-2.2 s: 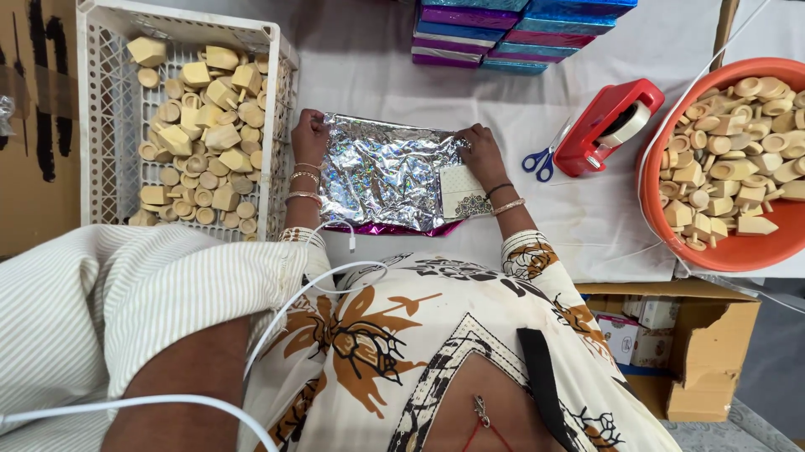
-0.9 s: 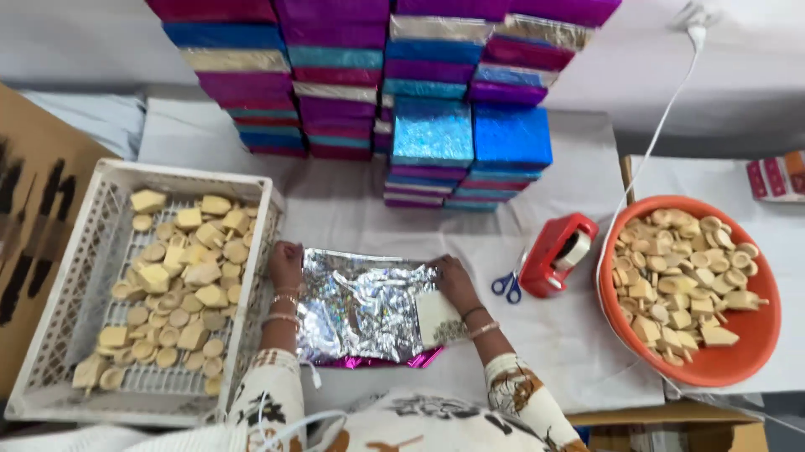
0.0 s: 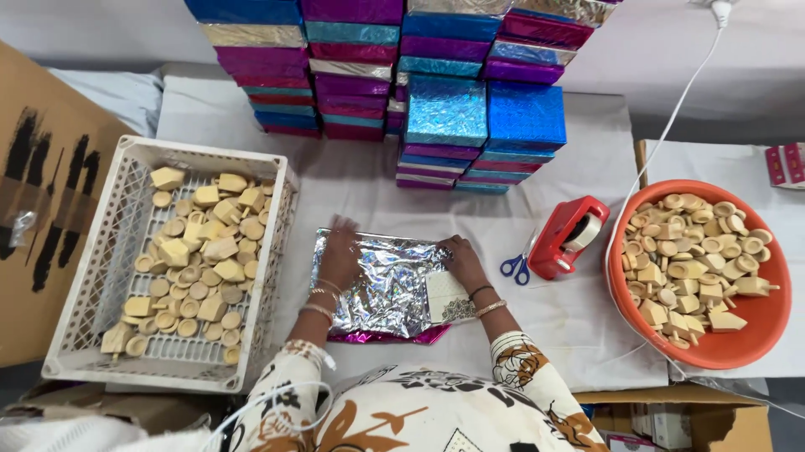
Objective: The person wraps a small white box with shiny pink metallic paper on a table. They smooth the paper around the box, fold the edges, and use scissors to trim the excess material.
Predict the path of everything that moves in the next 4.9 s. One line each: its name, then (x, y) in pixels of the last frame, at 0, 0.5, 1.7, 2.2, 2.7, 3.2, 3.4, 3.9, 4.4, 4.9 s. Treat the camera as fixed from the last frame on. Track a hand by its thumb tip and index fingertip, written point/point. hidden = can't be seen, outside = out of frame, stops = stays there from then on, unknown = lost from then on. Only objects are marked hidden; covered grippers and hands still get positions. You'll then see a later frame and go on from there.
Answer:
blue-handled scissors: (522, 261) (522, 261) (522, 263) (499, 252) (499, 271) (493, 268) (493, 267) (505, 268) (496, 261) (484, 262)
left hand: (357, 244)/(356, 225) (350, 251)/(322, 227) (400, 244)/(406, 234) (407, 249)/(411, 245) (406, 251)/(412, 248) (405, 250)/(412, 246) (414, 253)/(419, 246) (431, 250)/(433, 246) (428, 249)/(432, 246) (434, 254)/(436, 251)
right hand: (442, 259)/(438, 245) (451, 260)/(446, 245) (512, 275)/(516, 266) (497, 269)/(504, 246) (514, 278)/(500, 272) (508, 273)/(494, 269) (508, 274)/(491, 268) (517, 274)/(501, 272) (506, 271)/(492, 268) (497, 273)/(481, 264)

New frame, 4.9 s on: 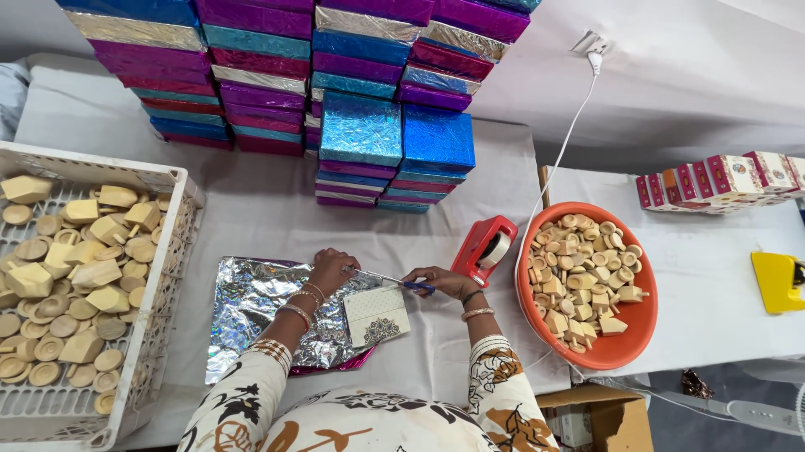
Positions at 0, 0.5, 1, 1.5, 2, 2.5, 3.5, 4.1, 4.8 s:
right hand: (416, 290)/(401, 282) (416, 291)/(399, 283) (427, 293)/(410, 285) (417, 289)/(402, 282) (411, 290)/(397, 282) (409, 290)/(395, 284) (405, 292)/(393, 286) (397, 291)/(384, 283) (399, 290)/(387, 283)

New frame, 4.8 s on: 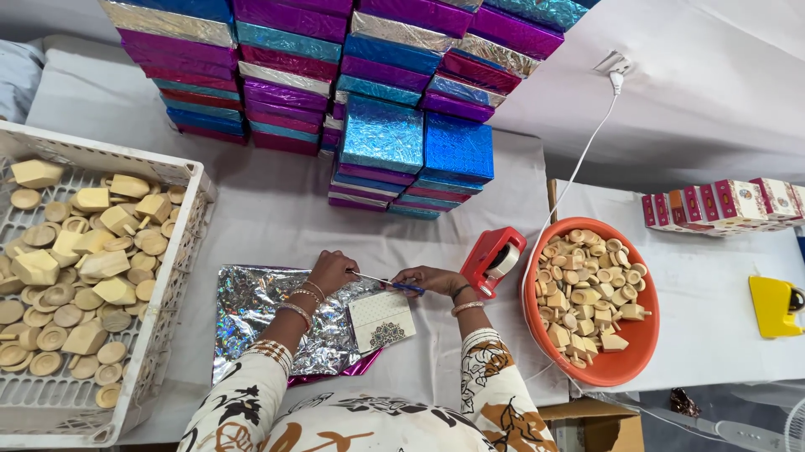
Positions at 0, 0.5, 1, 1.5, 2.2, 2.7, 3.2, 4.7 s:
blue-handled scissors: (390, 282) (394, 282) (390, 283) (386, 282) (392, 284) (391, 283) (386, 282) (368, 279)
right hand: (402, 294)/(390, 286) (406, 295)/(394, 287) (402, 296)/(389, 288) (400, 295)/(386, 285) (406, 299)/(392, 287) (402, 296)/(389, 284) (400, 295)/(386, 283) (381, 292)/(367, 282)

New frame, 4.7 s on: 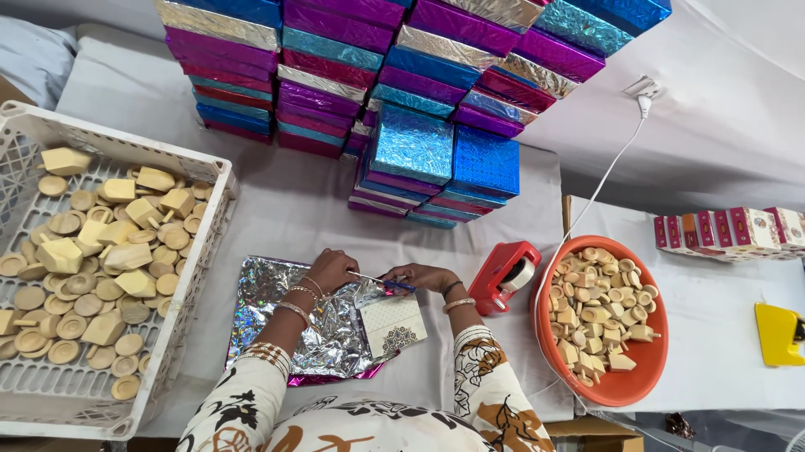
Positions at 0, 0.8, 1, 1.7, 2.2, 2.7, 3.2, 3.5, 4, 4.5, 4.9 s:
silver and pink metallic wrapping paper: (320, 321) (323, 319) (322, 318) (325, 313) (329, 317) stops
blue-handled scissors: (381, 281) (383, 282) (380, 280) (374, 276) (367, 276) (367, 274) (364, 274) (363, 273) (357, 271) (351, 270) (349, 268)
left hand: (358, 280)/(353, 276) (348, 278)/(347, 275) (350, 279)/(349, 276) (341, 281)/(339, 271) (340, 279)/(339, 274) (341, 279)/(339, 269) (330, 273)/(330, 267) (334, 272)/(333, 267) (334, 274)/(336, 270) (336, 278)/(334, 269) (316, 271)/(313, 261)
right hand: (394, 296)/(380, 284) (396, 295)/(381, 285) (392, 292)/(377, 282) (387, 288)/(375, 279) (379, 288)/(365, 279) (378, 290)/(362, 278) (380, 288)/(363, 279) (379, 287)/(362, 278) (367, 282)/(356, 279) (361, 282)/(351, 279) (359, 280)/(349, 279)

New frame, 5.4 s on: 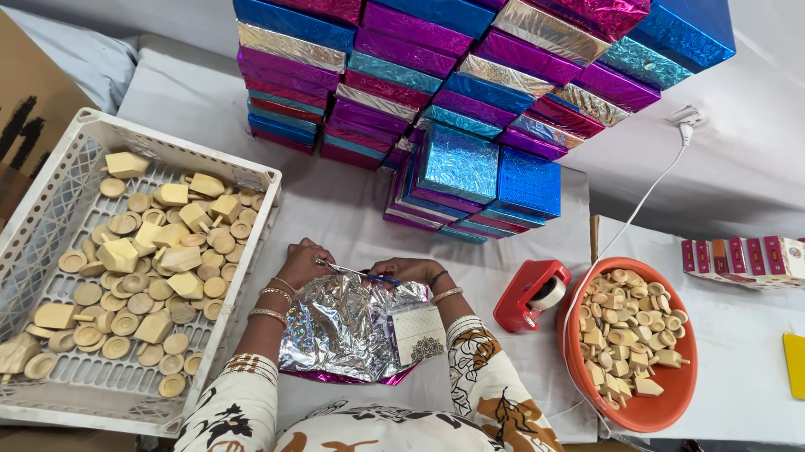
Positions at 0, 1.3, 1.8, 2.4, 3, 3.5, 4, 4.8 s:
blue-handled scissors: (365, 275) (360, 271) (359, 271) (355, 268) stops
left hand: (333, 275)/(334, 267) (322, 265)/(307, 225) (324, 266)/(308, 226) (323, 268)/(306, 228) (323, 266)/(311, 229) (324, 268)/(312, 228) (329, 269)/(317, 228) (332, 268)/(318, 224)
right hand: (378, 290)/(364, 284) (370, 290)/(358, 284) (367, 288)/(356, 282) (363, 284)/(351, 278) (356, 282)/(347, 277) stops

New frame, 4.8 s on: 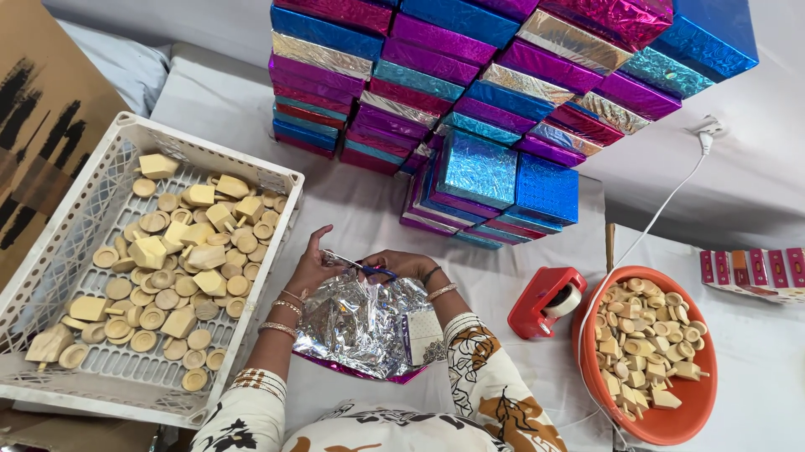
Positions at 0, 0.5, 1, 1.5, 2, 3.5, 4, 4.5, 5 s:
silver and pink metallic wrapping paper: (364, 320) (359, 318) (374, 317) (380, 323) (374, 337) (375, 333) (370, 331) (361, 338) (371, 336)
blue-handled scissors: (365, 267) (403, 253) (526, 381) (554, 373) (557, 382) stops
cut piece of pink metallic paper: hidden hidden hidden (379, 271) (362, 282) (383, 254) (371, 260) (380, 256) (362, 254)
left hand: (345, 271)/(332, 227) (327, 262)/(316, 236) (357, 282)/(359, 258) (358, 308)/(375, 284) (361, 320)/(368, 311) (356, 291)/(352, 289) (353, 300)/(359, 290) (358, 315)/(365, 305) (345, 331)/(362, 312)
right hand: (365, 285)/(359, 281) (392, 271)/(391, 253) (497, 384)/(521, 378) (502, 370)/(511, 356) (411, 304)/(407, 283) (443, 283)/(442, 271) (428, 265)/(422, 255) (365, 286)/(365, 276) (411, 248)/(416, 242)

